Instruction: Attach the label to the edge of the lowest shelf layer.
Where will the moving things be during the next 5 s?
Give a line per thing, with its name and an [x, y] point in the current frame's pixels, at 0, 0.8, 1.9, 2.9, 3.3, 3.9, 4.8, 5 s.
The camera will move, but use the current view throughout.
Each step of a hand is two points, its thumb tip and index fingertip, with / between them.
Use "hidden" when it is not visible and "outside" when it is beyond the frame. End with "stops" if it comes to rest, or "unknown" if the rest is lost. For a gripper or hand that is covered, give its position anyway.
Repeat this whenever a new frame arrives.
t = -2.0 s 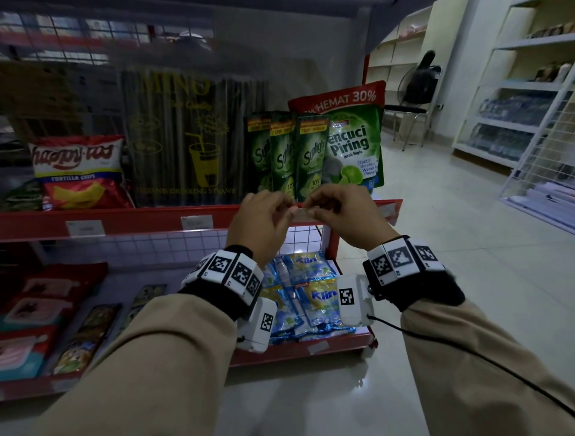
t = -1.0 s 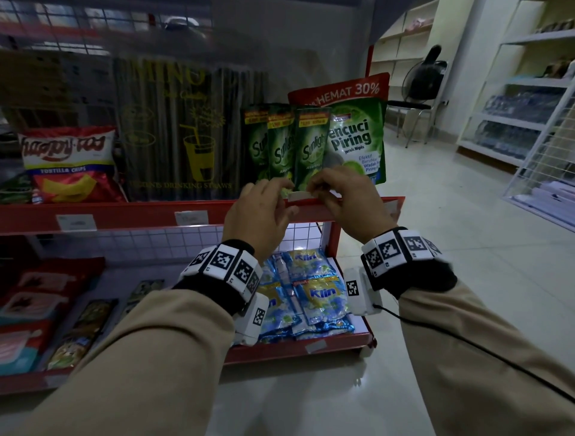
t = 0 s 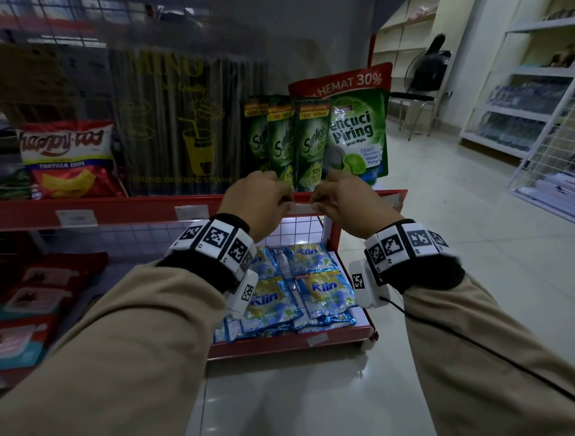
white paper price label: [391, 201] hidden [374, 205] [372, 187] [386, 184] [383, 203] [375, 205] [375, 206]
left hand: [293, 200]/[291, 198] [286, 195]/[283, 195] [349, 205]/[357, 195] [360, 186]/[352, 187] [365, 199]/[356, 192] [361, 201]/[358, 197] [344, 203]/[353, 194] [326, 201]/[331, 195]
right hand: [314, 204]/[311, 199] [354, 201]/[348, 198] [380, 202]/[373, 193] [380, 189]/[379, 175] [397, 181]/[391, 178] [390, 202]/[383, 193] [378, 205]/[373, 196] [369, 202]/[368, 196]

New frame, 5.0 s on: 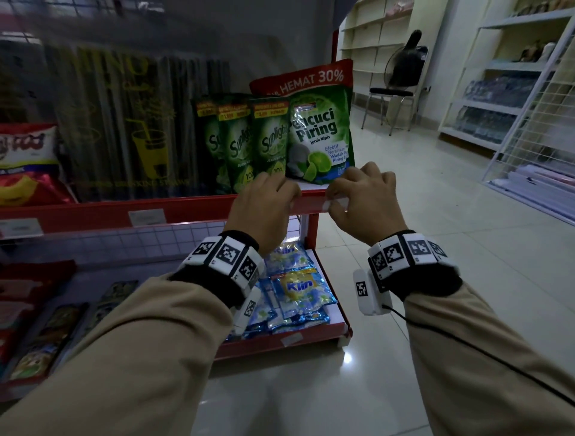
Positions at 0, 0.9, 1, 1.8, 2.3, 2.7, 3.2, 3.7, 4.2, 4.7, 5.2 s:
left hand: [286, 202]/[292, 195] [238, 209]/[241, 192] [242, 209]/[244, 193] [248, 203]/[245, 199] [249, 200]/[245, 198] [248, 200]/[241, 197] [248, 201]/[244, 197] [245, 201]/[241, 197] [236, 202]/[231, 197] [249, 250]/[252, 237] [289, 357]/[295, 330]
right hand: [331, 201]/[330, 195] [282, 208]/[279, 197] [278, 209]/[278, 199] [275, 207]/[276, 200] [277, 208]/[277, 200] [277, 206]/[276, 200] [277, 205]/[275, 200] [279, 207]/[276, 200] [280, 205]/[282, 195] [310, 244]/[311, 241] [334, 349]/[329, 331]

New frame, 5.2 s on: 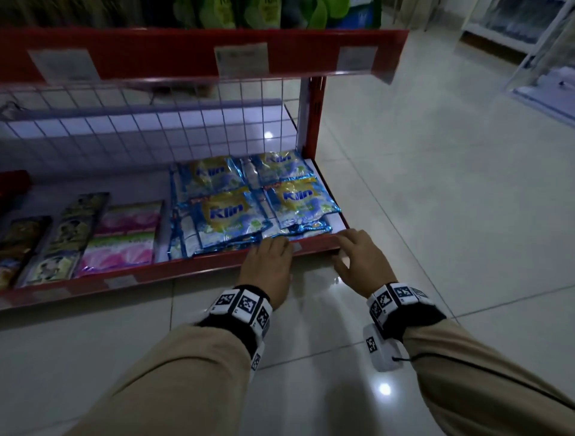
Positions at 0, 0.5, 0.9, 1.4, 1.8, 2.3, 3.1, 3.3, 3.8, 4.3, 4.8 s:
white paper price label: [295, 246] [295, 246] [295, 246] [295, 246] [295, 246] [285, 255] [279, 249] [276, 254] [268, 243] [264, 253] [262, 254]
left hand: [287, 267]/[294, 239] [290, 272]/[298, 240] [273, 283]/[278, 249] [269, 281]/[274, 249] [270, 282]/[271, 251] [269, 281]/[272, 254] [268, 253]/[267, 253] [268, 253]/[266, 251] [247, 255]/[248, 248] [248, 261]/[250, 250] [251, 257]/[249, 255]
right hand: [337, 259]/[332, 241] [331, 266]/[331, 241] [318, 259]/[324, 240] [305, 261]/[304, 249] [299, 260]/[295, 246] [292, 257]/[295, 250] [278, 251]/[280, 235] [283, 246]/[279, 241] [284, 238]/[281, 236] [276, 255]/[273, 249] [279, 255]/[275, 252]

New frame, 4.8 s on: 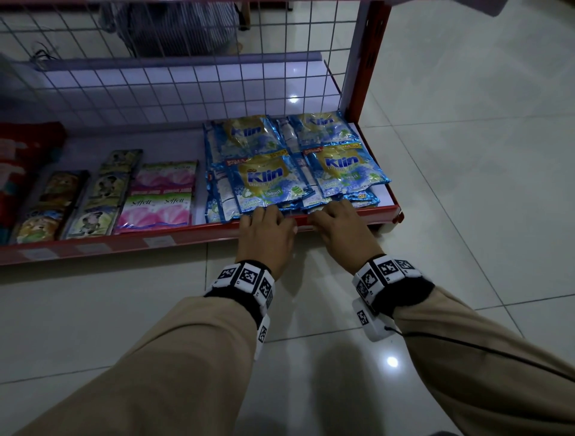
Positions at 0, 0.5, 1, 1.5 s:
left hand: [292, 225]/[289, 224] [285, 229]/[287, 223] [279, 235]/[288, 222] [277, 243]/[286, 228]
right hand: [320, 226]/[316, 222] [322, 226]/[315, 222] [328, 228]/[318, 220] [333, 227]/[330, 219]

